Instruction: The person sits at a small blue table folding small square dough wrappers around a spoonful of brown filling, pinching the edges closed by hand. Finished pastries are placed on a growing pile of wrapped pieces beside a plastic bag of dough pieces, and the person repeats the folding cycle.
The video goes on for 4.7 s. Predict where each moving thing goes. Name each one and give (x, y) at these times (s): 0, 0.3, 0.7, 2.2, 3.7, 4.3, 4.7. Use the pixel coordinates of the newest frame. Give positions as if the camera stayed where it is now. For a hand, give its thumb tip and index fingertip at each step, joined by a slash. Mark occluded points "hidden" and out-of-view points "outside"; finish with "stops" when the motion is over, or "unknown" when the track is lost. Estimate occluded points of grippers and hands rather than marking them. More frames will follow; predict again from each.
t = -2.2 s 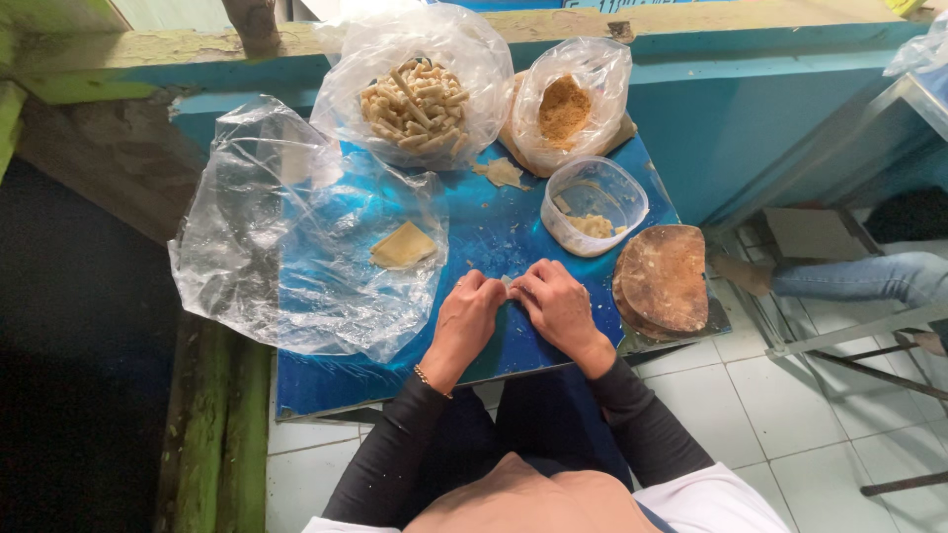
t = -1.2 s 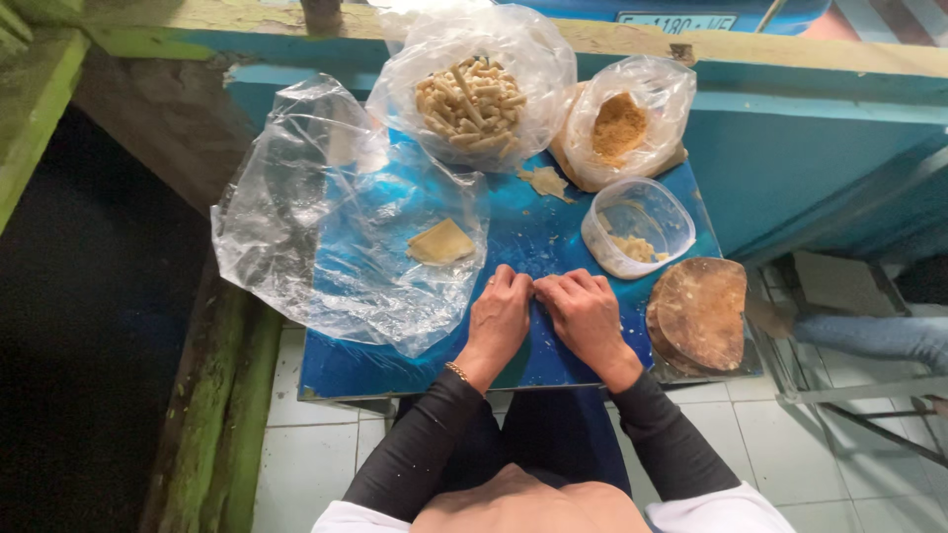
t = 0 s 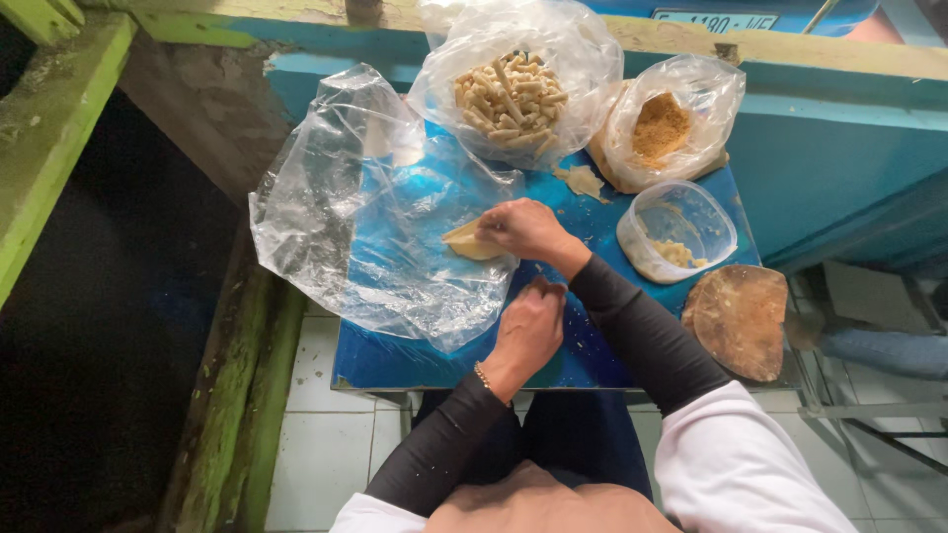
square dough wrapper: (465, 234) (468, 225) (467, 220) (573, 310) (577, 314) stops
left hand: (562, 300)/(562, 290) (510, 278)/(515, 263) (462, 234)/(470, 229) (456, 232)/(445, 230) (567, 354)/(569, 341) stops
right hand: (480, 234)/(482, 229) (486, 221)/(485, 218) (482, 225)/(484, 218) (593, 340)/(581, 312) (607, 312)/(585, 293) (638, 277)/(639, 249) (662, 273)/(670, 258)

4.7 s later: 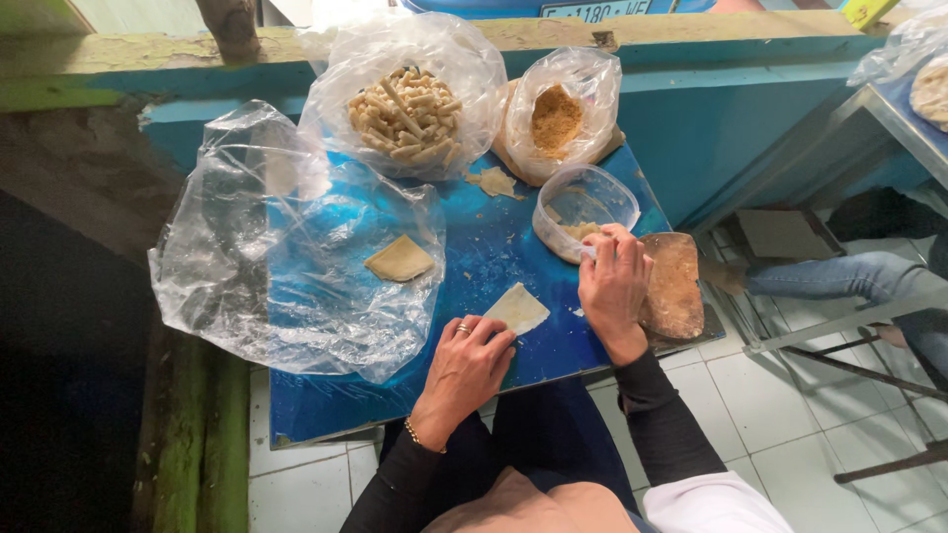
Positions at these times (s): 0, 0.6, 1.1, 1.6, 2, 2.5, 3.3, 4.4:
small white plastic spoon: hidden hidden hidden hidden (574, 136) (531, 297) (536, 298) (546, 145)
left hand: (510, 352)/(510, 338) (510, 355)/(507, 345) (512, 355)/(509, 343) (509, 353)/(506, 344) (511, 352)/(510, 340) (494, 331)/(502, 306) (503, 342)/(514, 317) (488, 322)/(482, 320)
right hand: (584, 255)/(587, 239) (519, 140)/(533, 145) (567, 132)/(558, 134) (551, 128)/(543, 129) (611, 133)/(602, 130) (575, 281)/(562, 279) (580, 284)/(570, 280) (542, 307)/(547, 303)

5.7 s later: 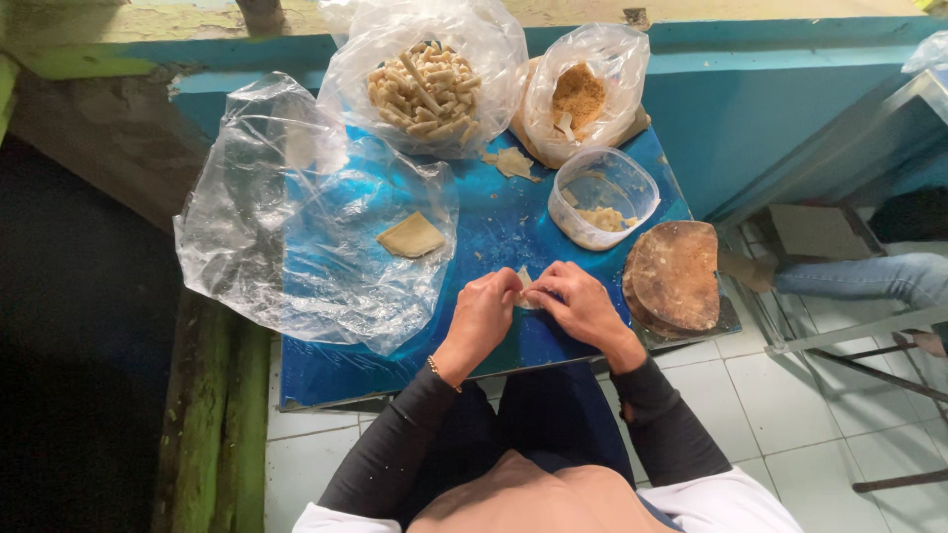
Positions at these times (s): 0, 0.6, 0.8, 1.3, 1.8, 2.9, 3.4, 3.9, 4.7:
right hand: (530, 297)/(530, 292) (525, 297)/(530, 289) (529, 313)/(528, 298) (533, 297)/(531, 292) (531, 292)/(524, 285) (855, 468)/(817, 472) unknown

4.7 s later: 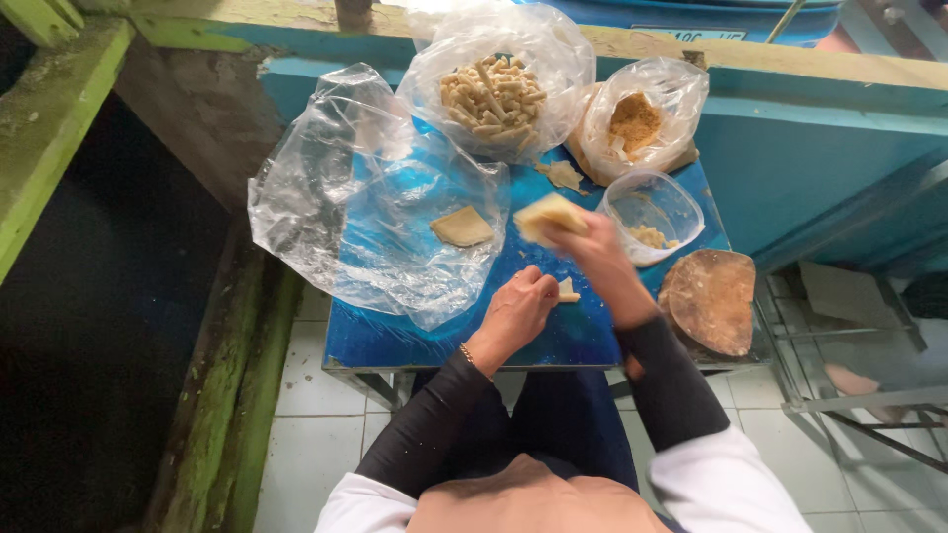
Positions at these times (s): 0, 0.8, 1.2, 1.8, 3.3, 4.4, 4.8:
square dough wrapper: hidden hidden hidden hidden hidden (458, 206) (557, 230)
stack of dough wrappers: (550, 219) (462, 222) (462, 222) (462, 222) (462, 222) (471, 229) (473, 219)
left hand: (553, 297)/(550, 297) (551, 297)/(550, 296) (557, 296)/(553, 296) (560, 289)/(559, 286) (558, 301)/(556, 300) (462, 247)/(468, 225) (461, 240)/(464, 230)
right hand: (557, 235)/(550, 227) (563, 308)/(566, 294) (564, 298)/(569, 289) (570, 295)/(574, 281) (473, 231)/(469, 221) (476, 205)/(471, 193) (559, 226)/(555, 219)

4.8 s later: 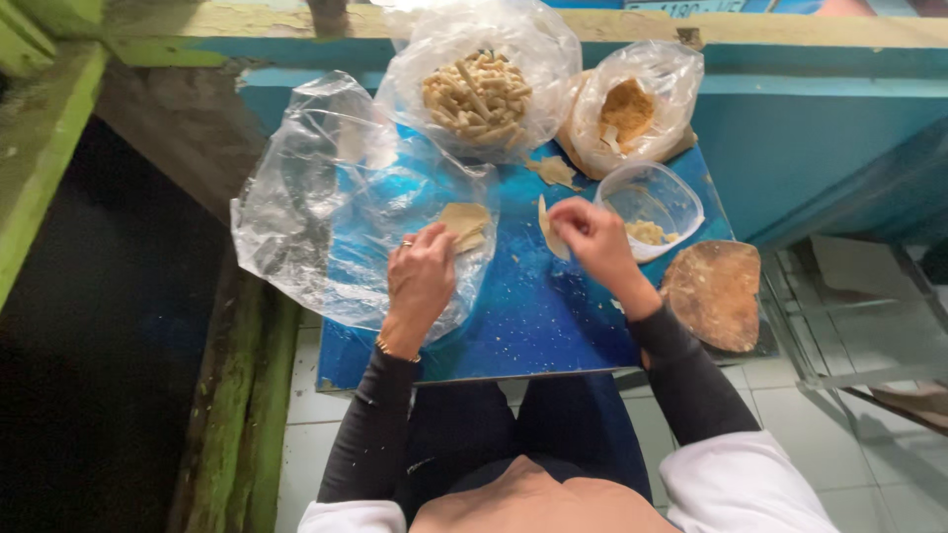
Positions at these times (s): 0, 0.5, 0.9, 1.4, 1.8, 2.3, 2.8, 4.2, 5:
square dough wrapper: (551, 230) (547, 309) stops
left hand: (453, 247)/(455, 237) (525, 333)/(530, 325) (533, 318)/(538, 312) (544, 335)/(544, 319) (543, 334)/(536, 330) (536, 330)/(531, 329) (540, 337)/(542, 322) (536, 337)/(532, 331) (537, 338)/(533, 331)
right hand: (554, 225)/(549, 217) (561, 336)/(552, 323) (570, 314)/(571, 288) (563, 296)/(568, 287) (637, 259)/(643, 249) (630, 257)/(636, 238) (576, 298)/(542, 283) (633, 257)/(638, 246) (601, 241)/(578, 230)

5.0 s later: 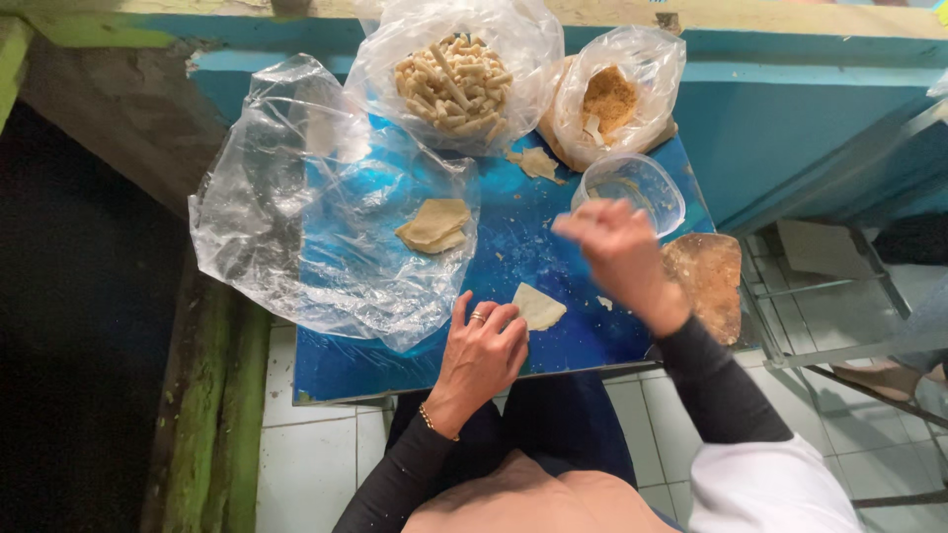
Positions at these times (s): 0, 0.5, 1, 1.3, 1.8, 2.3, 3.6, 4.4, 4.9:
small white plastic spoon: (592, 127) (602, 120) (609, 114) (613, 111) (561, 259) (542, 300) hidden hidden hidden
left hand: (523, 338)/(519, 331) (523, 336)/(518, 330) (522, 338)/(516, 332) (521, 337)/(519, 322) (510, 317)/(516, 301) (522, 335)/(533, 310) (510, 327)/(499, 320) (526, 334)/(525, 319) (521, 319)/(519, 314)
right hand: (586, 236)/(563, 226) (583, 125)/(610, 115) (594, 116)/(592, 118) (634, 101)/(635, 103) (579, 251)/(577, 248) (562, 293)/(557, 286) (556, 310)/(565, 303) (541, 338)/(542, 313) (533, 319)/(534, 313)

